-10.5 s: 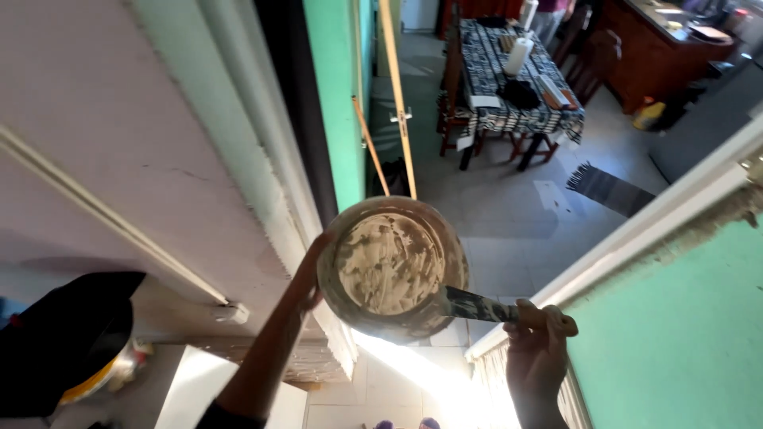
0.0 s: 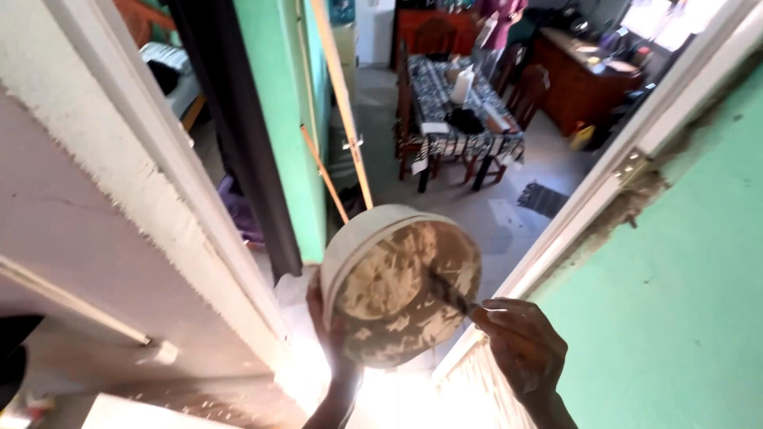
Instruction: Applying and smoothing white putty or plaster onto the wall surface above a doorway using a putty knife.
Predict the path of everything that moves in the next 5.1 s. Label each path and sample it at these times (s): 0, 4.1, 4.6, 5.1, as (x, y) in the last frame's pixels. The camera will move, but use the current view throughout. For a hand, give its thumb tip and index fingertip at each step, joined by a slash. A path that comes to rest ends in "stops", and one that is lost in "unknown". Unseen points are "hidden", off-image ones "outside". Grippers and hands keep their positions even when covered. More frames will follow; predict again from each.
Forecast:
putty knife with wooden handle: (475, 312) outside outside (615, 321)
right hand: (496, 326)/(490, 313) outside outside (674, 338)/(695, 320)

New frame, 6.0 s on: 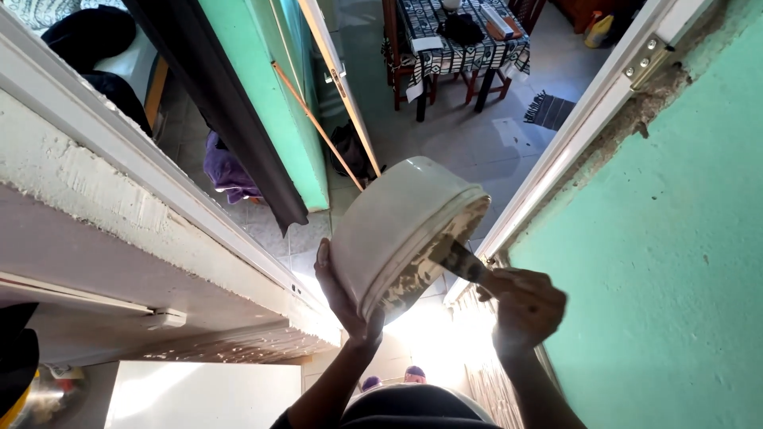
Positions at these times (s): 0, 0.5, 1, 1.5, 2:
round white plastic tub of putty: (408, 241) (418, 255) (395, 249) (399, 253) (370, 292)
putty knife with wooden handle: (491, 281) (465, 294) (460, 296) (410, 318) (588, 227)
left hand: (381, 300)/(323, 247) (371, 322)/(326, 257) (340, 324)/(301, 260) (342, 336)/(303, 267) (379, 270)/(341, 190)
right hand: (502, 287)/(505, 283) (475, 295)/(464, 287) (465, 299)/(457, 290) (420, 349)/(426, 314) (645, 238)/(655, 230)

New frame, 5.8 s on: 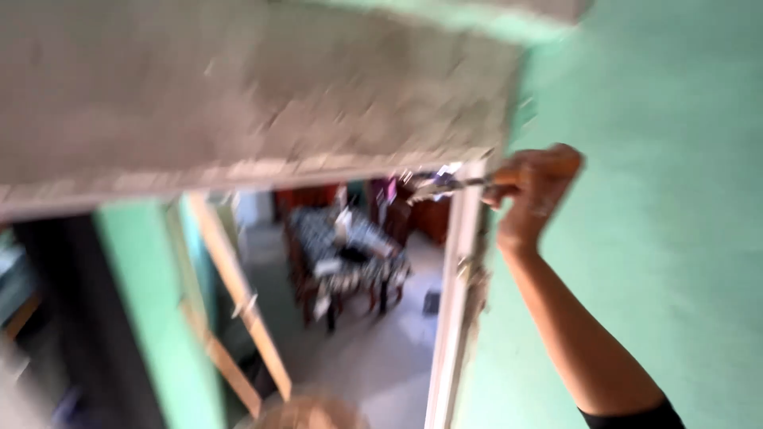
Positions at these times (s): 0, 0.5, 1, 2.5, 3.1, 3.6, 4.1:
putty knife with wooden handle: (495, 179) outside outside outside outside outside outside
right hand: (530, 158)/(544, 158) outside outside outside outside outside outside

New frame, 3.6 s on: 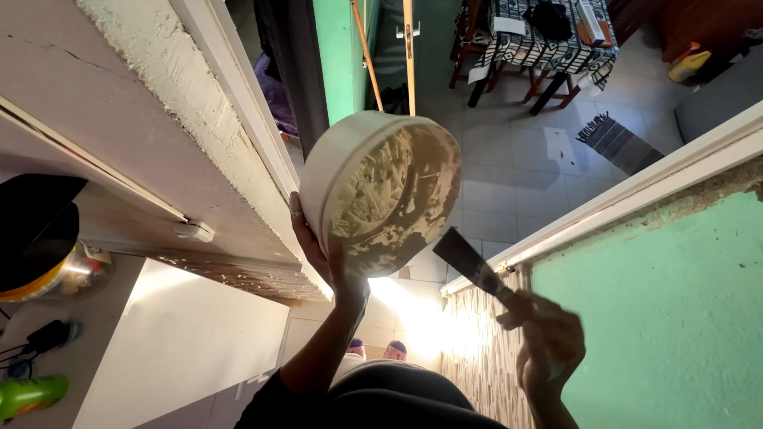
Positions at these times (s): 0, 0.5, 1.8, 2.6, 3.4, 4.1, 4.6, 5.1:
round white plastic tub of putty: (380, 193) (404, 215) (444, 231) (518, 225) (626, 138) outside outside outside
putty knife with wooden handle: (501, 290) (500, 284) (481, 295) outside hidden hidden hidden hidden
left hand: (335, 239)/(293, 198) (366, 283)/(315, 230) (428, 291)/(368, 227) (451, 213)/(437, 178) (552, 73)/(573, 79) (730, 5)/(749, 23) (740, 2)/(725, 35) outside/(748, 14)
right hand: (527, 322)/(533, 310) (531, 285)/(546, 287) (489, 303)/(458, 299) outside unknown

